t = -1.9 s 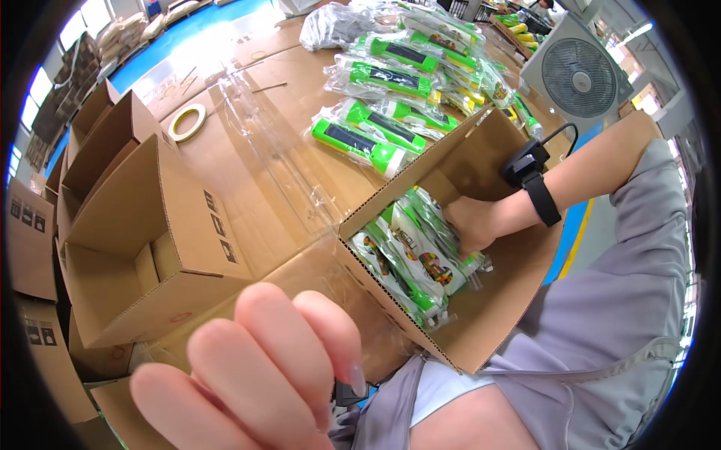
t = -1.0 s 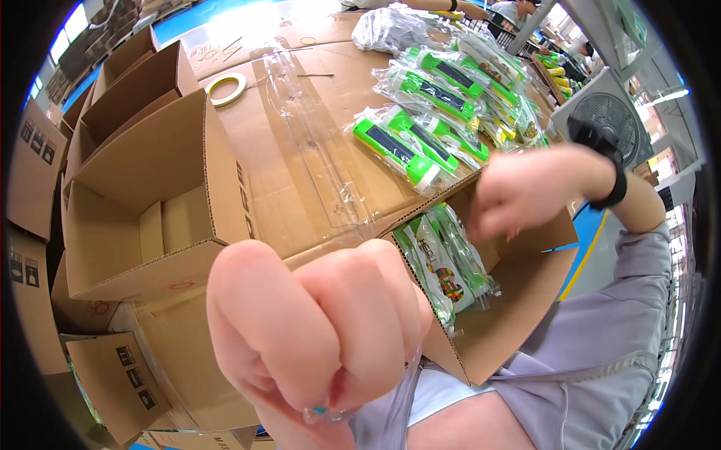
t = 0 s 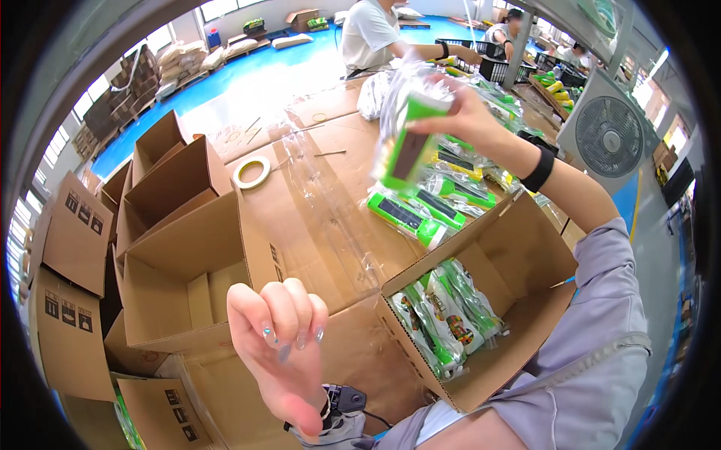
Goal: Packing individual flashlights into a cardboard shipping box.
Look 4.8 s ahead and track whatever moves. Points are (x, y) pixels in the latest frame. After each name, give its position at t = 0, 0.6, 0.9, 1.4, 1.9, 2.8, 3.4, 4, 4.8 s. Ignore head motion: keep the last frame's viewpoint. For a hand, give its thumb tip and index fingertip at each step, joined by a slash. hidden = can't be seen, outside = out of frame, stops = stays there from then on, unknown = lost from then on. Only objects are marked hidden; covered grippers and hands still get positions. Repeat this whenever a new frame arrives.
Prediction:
bagged green solar flashlight: (412, 137) (476, 168) (483, 180) (517, 254) (571, 232) (442, 230) (555, 262) (493, 279) (481, 285)
left hand: outside/(256, 327) (353, 366)/(295, 313) (386, 310)/(337, 246) (408, 372)/(334, 259) (378, 354)/(330, 300) (444, 317)/(409, 275) (430, 332)/(412, 277) (395, 291)/(401, 271) (391, 291)/(393, 280)
right hand: (417, 123)/(413, 91) (480, 136)/(451, 115) (504, 145)/(451, 113) (485, 354)/(427, 229) (525, 340)/(490, 160) (524, 258)/(448, 182) (533, 236)/(520, 247) (463, 261)/(479, 250) (500, 314)/(491, 283)

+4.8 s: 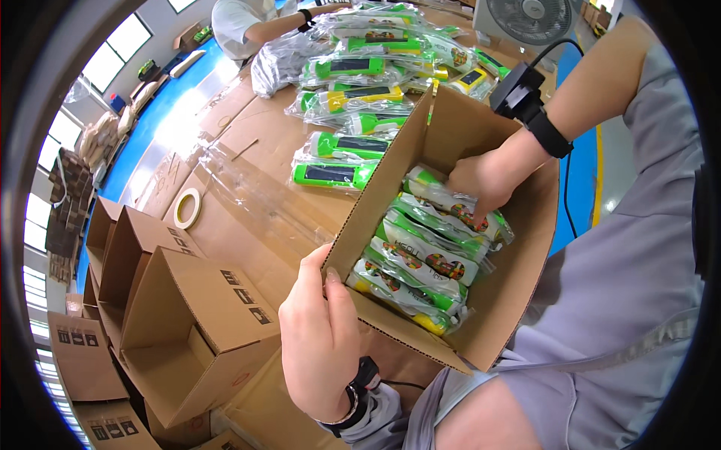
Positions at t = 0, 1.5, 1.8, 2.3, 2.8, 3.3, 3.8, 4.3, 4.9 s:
open cardboard shipping box: (445, 231) (428, 234) (432, 229) (461, 256) (461, 256) (461, 256) (440, 249) (444, 247) (436, 238)
bagged green solar flashlight: (346, 67) (339, 67) (342, 65) (280, 147) (321, 326) (504, 158) (461, 177) (456, 179) (454, 182)
left hand: (329, 272)/(332, 255) (317, 281)/(315, 258) (318, 277)/(314, 251) (357, 260)/(252, 238) (329, 335)/(250, 319) (356, 261)/(300, 237) (343, 274)/(319, 240) (347, 283)/(322, 245) (349, 287)/(321, 246)
right hand: (488, 227)/(463, 198) (330, 83)/(334, 64) (337, 87)/(328, 61) (220, 78)/(194, 65) (418, 227)/(333, 163) (504, 170)/(495, 133) (460, 187)/(452, 156) (500, 187)/(502, 163) (483, 199)/(486, 178)

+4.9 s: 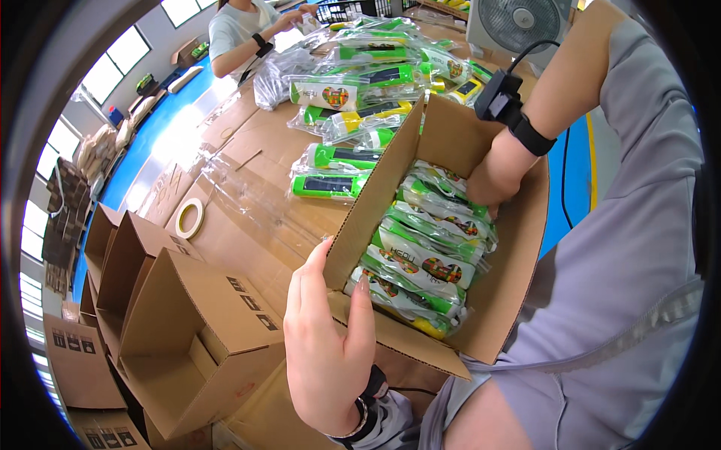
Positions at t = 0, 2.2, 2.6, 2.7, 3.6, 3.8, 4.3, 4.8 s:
open cardboard shipping box: (439, 231) hidden (448, 188) (466, 188) (484, 197) (483, 199) (485, 202) (486, 204)
bagged green solar flashlight: (451, 189) hidden hidden (491, 163) (491, 163) (491, 163) hidden hidden
bagged green and white flashlight: hidden (364, 73) (381, 73) (367, 75) (489, 49) (505, 183) (477, 201) (448, 238)
right hand: (480, 204)/(481, 185) (376, 83)/(372, 75) (392, 75)/(389, 69) (384, 83)/(383, 74) (539, 56)/(504, 29) (544, 149)/(523, 130) (484, 195)/(473, 193) (458, 244)/(448, 252)

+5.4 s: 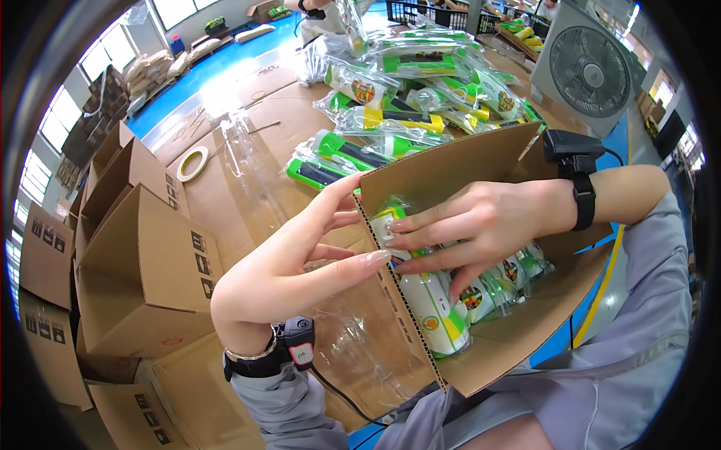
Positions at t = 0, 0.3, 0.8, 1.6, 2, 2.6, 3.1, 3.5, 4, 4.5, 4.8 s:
open cardboard shipping box: (479, 253) (480, 249) (480, 251) (480, 251) (480, 251) (480, 251) (476, 257) (472, 268) (478, 264) (466, 266) (470, 269)
bagged green and white flashlight: (426, 281) (419, 282) (412, 289) (420, 285) (417, 304) stops
bagged green solar flashlight: (318, 174) (318, 174) (316, 179) (257, 170) (205, 107) (480, 151) (482, 235) (483, 241) (477, 263) (463, 257) (459, 279)
left hand: (371, 262)/(361, 179) (366, 252)/(364, 175) (304, 177)/(293, 195) (245, 146)/(264, 147) (249, 139)/(212, 114) (335, 144)/(260, 71) (369, 172)/(377, 198) (366, 208)/(371, 224) (350, 216)/(348, 212) (363, 225)/(361, 206) (361, 223)/(355, 212)
right hand: (461, 295)/(411, 266) (455, 296)/(404, 261) (449, 299)/(399, 266) (455, 292)/(406, 265) (495, 159)/(499, 101) (551, 191)/(548, 156) (521, 261)/(516, 237) (521, 265)/(526, 243) (509, 285)/(519, 262) (494, 299)/(522, 261) (487, 313)/(508, 277)

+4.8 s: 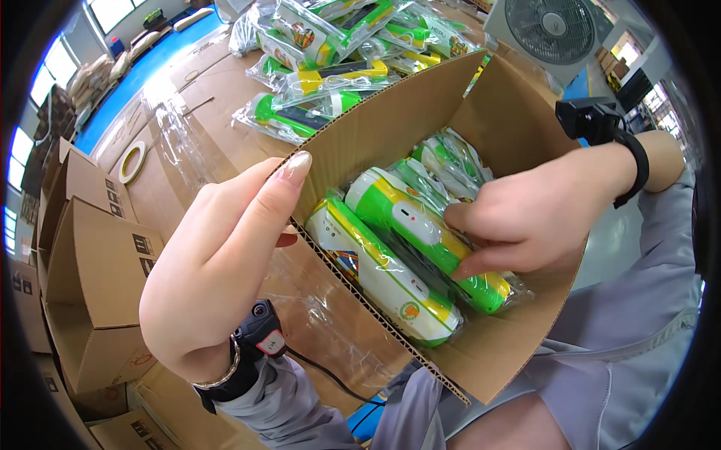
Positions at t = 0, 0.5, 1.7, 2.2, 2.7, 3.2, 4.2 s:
bagged green solar flashlight: (428, 238) (415, 241) (412, 246) (417, 239) stops
bagged green solar flashlight: (290, 116) (290, 116) (290, 117) (189, 18) (388, 133) (472, 188) (450, 209)
left hand: (292, 185)/(290, 174) (292, 195)/(295, 165) (217, 84)/(225, 95) (43, 156)/(56, 127) (135, 17)/(194, 10) (144, 40)/(210, 44) (269, 64)/(276, 81)
right hand: (468, 274)/(485, 230) (461, 295)/(456, 252) (443, 291)/(446, 240) (368, 52)/outside (455, 224)/(413, 167) (473, 192)/(478, 190) (455, 230)/(453, 191)

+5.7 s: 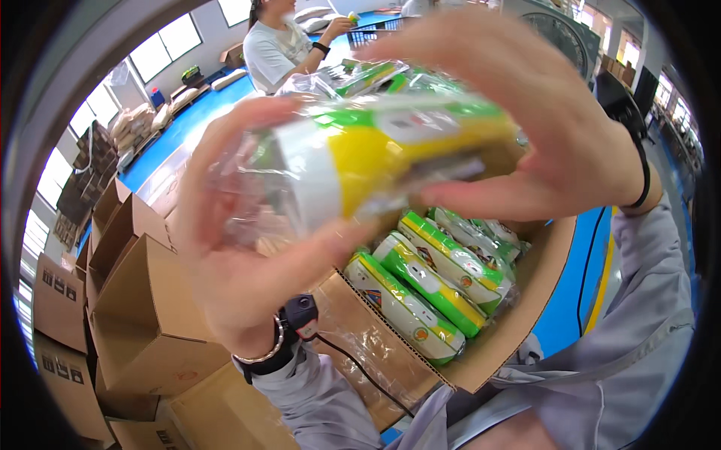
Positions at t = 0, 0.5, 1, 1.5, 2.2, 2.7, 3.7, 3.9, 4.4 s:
bagged yellow solar flashlight: (394, 146) (494, 187) (478, 230) (469, 236) (462, 229) (469, 228) (473, 237) stops
bagged green solar flashlight: hidden hidden hidden (324, 147) (307, 134) (210, 190) (530, 136) (538, 124) (522, 179)
left hand: (343, 207)/(260, 85) (293, 155)/(264, 87) (313, 150)/(312, 112) (309, 127)/(296, 134) (307, 136)/(311, 142) (189, 234)/(209, 205) (216, 375)/(312, 254) (223, 239)/(307, 196) (264, 186)/(297, 183)
right hand: (452, 159)/(430, 76) (494, 212)/(507, 179) (466, 228)/(467, 214) (448, 239)/(475, 225) (453, 240)/(476, 223) (454, 218)/(468, 205) (529, 116)/(505, 131) (542, 126)/(521, 135) (535, 201)/(543, 171)

